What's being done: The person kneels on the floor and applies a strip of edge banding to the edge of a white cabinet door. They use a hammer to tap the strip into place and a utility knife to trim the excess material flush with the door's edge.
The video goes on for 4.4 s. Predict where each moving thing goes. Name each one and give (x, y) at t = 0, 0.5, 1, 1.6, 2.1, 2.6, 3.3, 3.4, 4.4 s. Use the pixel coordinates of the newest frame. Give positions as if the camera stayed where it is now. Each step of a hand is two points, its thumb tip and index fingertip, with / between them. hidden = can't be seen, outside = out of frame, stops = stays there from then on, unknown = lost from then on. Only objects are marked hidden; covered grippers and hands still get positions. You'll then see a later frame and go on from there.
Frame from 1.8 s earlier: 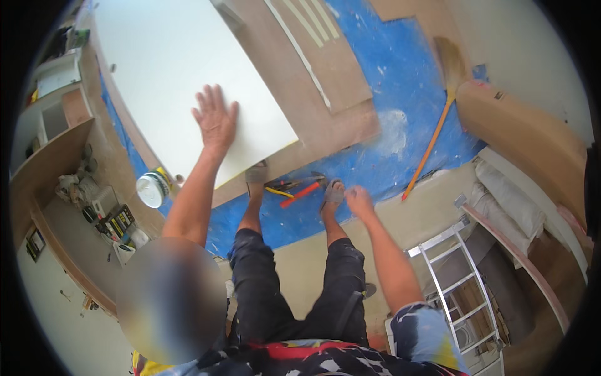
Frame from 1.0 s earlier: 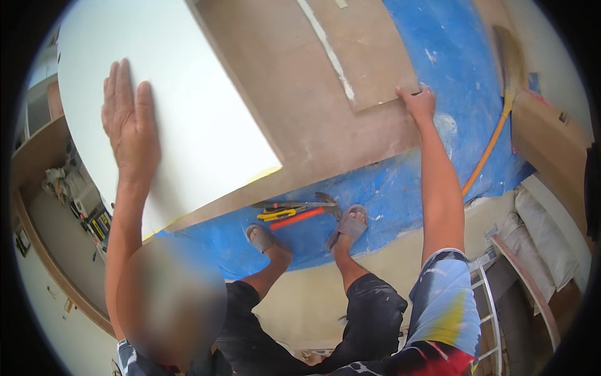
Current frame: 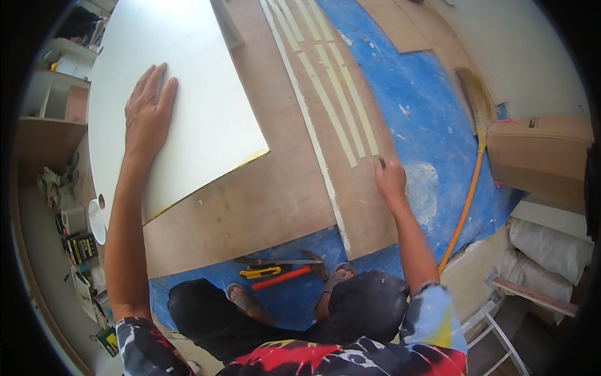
edge banding strip: (357, 98) (355, 93) (354, 87) (357, 96) (357, 96) (446, 6) (364, 229) (357, 224) (255, 167)
left hand: (170, 81)/(159, 65) (177, 82)/(163, 65) (189, 80)/(173, 66) (200, 98)/(189, 82) (202, 103)/(187, 82) (205, 103)/(197, 89) (275, 297)/(274, 290) (262, 298)/(262, 290) (228, 244)/(217, 230)
right hand: (376, 164)/(382, 160) (370, 146)/(380, 143) (382, 116)/(387, 114) (388, 138)/(390, 137) (375, 144)/(380, 141) (469, 39)/(463, 33) (517, 220)/(507, 192) (532, 191)/(520, 164) (250, 151)/(250, 138)

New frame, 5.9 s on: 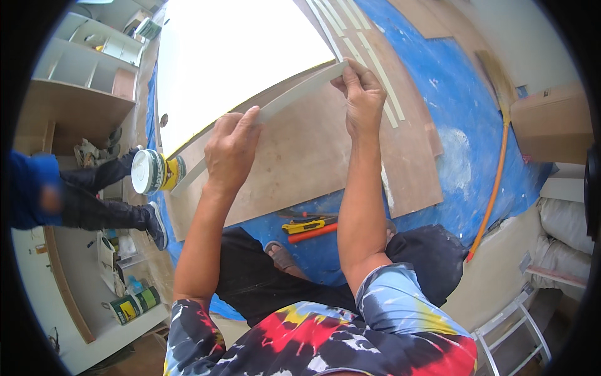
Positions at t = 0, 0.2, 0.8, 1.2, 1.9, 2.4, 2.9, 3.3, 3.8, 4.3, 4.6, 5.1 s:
edge banding strip: (268, 110) (258, 108) (252, 103) (252, 104) (254, 105) (249, 106) (246, 108) (244, 110) (247, 109) stops
left hand: (256, 127)/(255, 108) (248, 125)/(247, 107) (244, 116)/(242, 100) (245, 115)/(243, 100) (246, 116)/(245, 99) (238, 121)/(238, 103) (219, 134)/(218, 119) (216, 138)/(213, 124) (218, 136)/(214, 121) (219, 139)/(218, 122) (218, 137)/(215, 122) (217, 134)/(214, 120)
right hand: (344, 67)/(342, 61) (336, 68)/(335, 62) (337, 65)/(335, 61) (337, 64)/(336, 61) (339, 62)/(337, 60) (340, 62)/(339, 59) (341, 61)/(341, 59) (345, 62)/(344, 59) (346, 61)/(345, 59) (352, 63)/(351, 59) (350, 62)/(348, 59) (273, 88)/(277, 90)

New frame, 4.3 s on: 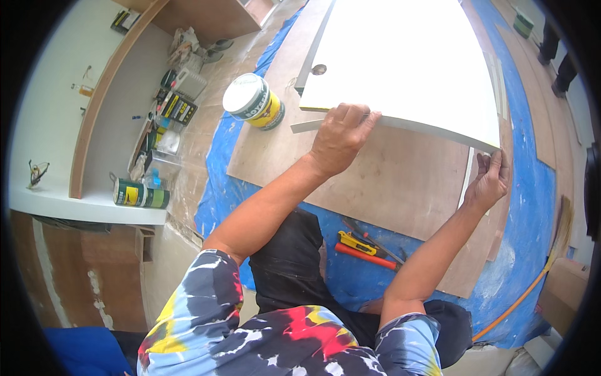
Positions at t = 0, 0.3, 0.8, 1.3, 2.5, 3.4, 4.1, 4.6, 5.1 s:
edge banding strip: (394, 122) (402, 123) (410, 125) (393, 122) (388, 120) (379, 118) (417, 124) (400, 122) (400, 122)
left hand: (363, 127)/(375, 113) (362, 125)/(371, 111) (364, 122)/(374, 109) (337, 120)/(347, 108) (306, 121)/(302, 101) (314, 109)/(314, 103) (292, 109)/(287, 105) (257, 108)/(248, 100) (380, 54)/(376, 35)
right hand: (496, 152)/(496, 147) (495, 150)/(494, 145) (440, 127)/(437, 128) (402, 113)/(398, 118) (402, 113)/(401, 115) (416, 117)/(415, 118) (488, 148)/(491, 142) (452, 167)/(445, 166) (344, 174)/(345, 176)

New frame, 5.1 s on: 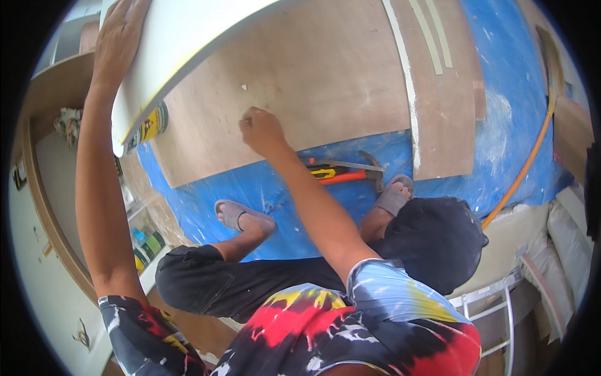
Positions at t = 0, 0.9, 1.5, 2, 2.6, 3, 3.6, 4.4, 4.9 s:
claw hammer with orange handle: (351, 177) (357, 174) (322, 186) (290, 79) (307, 77) (296, 77) (252, 94) (193, 131) (168, 156)
left hand: (146, 4)/outside outside outside unknown
right hand: (247, 119)/(251, 118) (342, 155)/(360, 159) (377, 172)/(372, 169) (414, 62)/(376, 46) (423, 48)/(381, 38) (421, 51)/(378, 41) (369, 51)/(330, 52) (269, 84)/(249, 89) (203, 120)/(195, 126)

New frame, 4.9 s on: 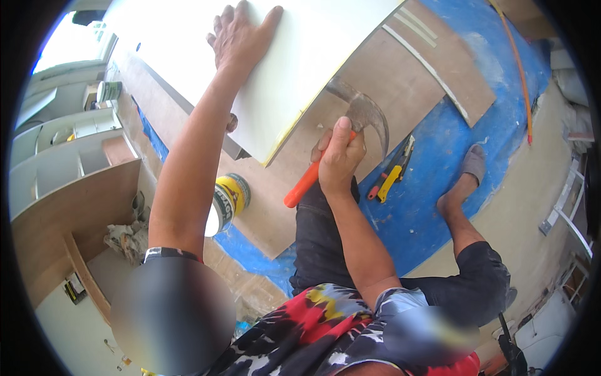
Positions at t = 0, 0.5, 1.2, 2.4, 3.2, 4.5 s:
claw hammer with orange handle: (329, 155) (302, 185) (308, 178) (287, 198) (286, 191) (327, 141)
left hand: (277, 10)/(239, 4) (277, 8)/(239, 2) (273, 7)/(237, 2) (266, 4)/(232, 1) (258, 6)/(230, 2) (258, 14)/(227, 7)
right hand: (347, 118)/(329, 137) (308, 157)/(301, 177) (317, 149)/(308, 163) (275, 192)/(276, 208) (277, 179)/(274, 197) (328, 109)/(321, 124)

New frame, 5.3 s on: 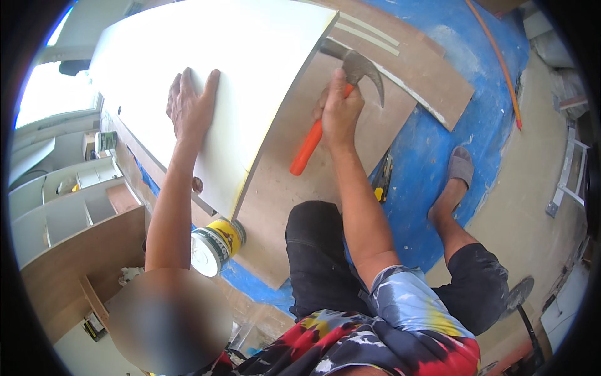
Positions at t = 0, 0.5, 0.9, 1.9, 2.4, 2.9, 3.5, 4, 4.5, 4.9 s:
claw hammer with orange handle: (329, 115) (339, 93) (323, 129) (249, 259) (355, 216) (432, 146) (428, 131) stops
yellow utility knife: (380, 191) (380, 191) (380, 191) (380, 191) (380, 191) (380, 191) (380, 191) (408, 186) (403, 199) (403, 199)
left hand: (216, 74)/(183, 72) (221, 75)/(189, 70) (226, 74)/(192, 66) (223, 66)/(193, 61) (224, 66)/(195, 56) (213, 67)/(188, 57) (211, 66)/(186, 56) (208, 67)/(186, 63) (206, 63)/(184, 60) (203, 64)/(184, 61)
right hand: (342, 67)/(329, 93) (366, 38)/(352, 62) (348, 74)/(336, 100) (267, 222)/(265, 237) (386, 171)/(376, 182) (432, 149)/(436, 135) (395, 164)/(410, 160) (402, 185)/(420, 179) (336, 173)/(345, 156) (349, 187)/(353, 176)

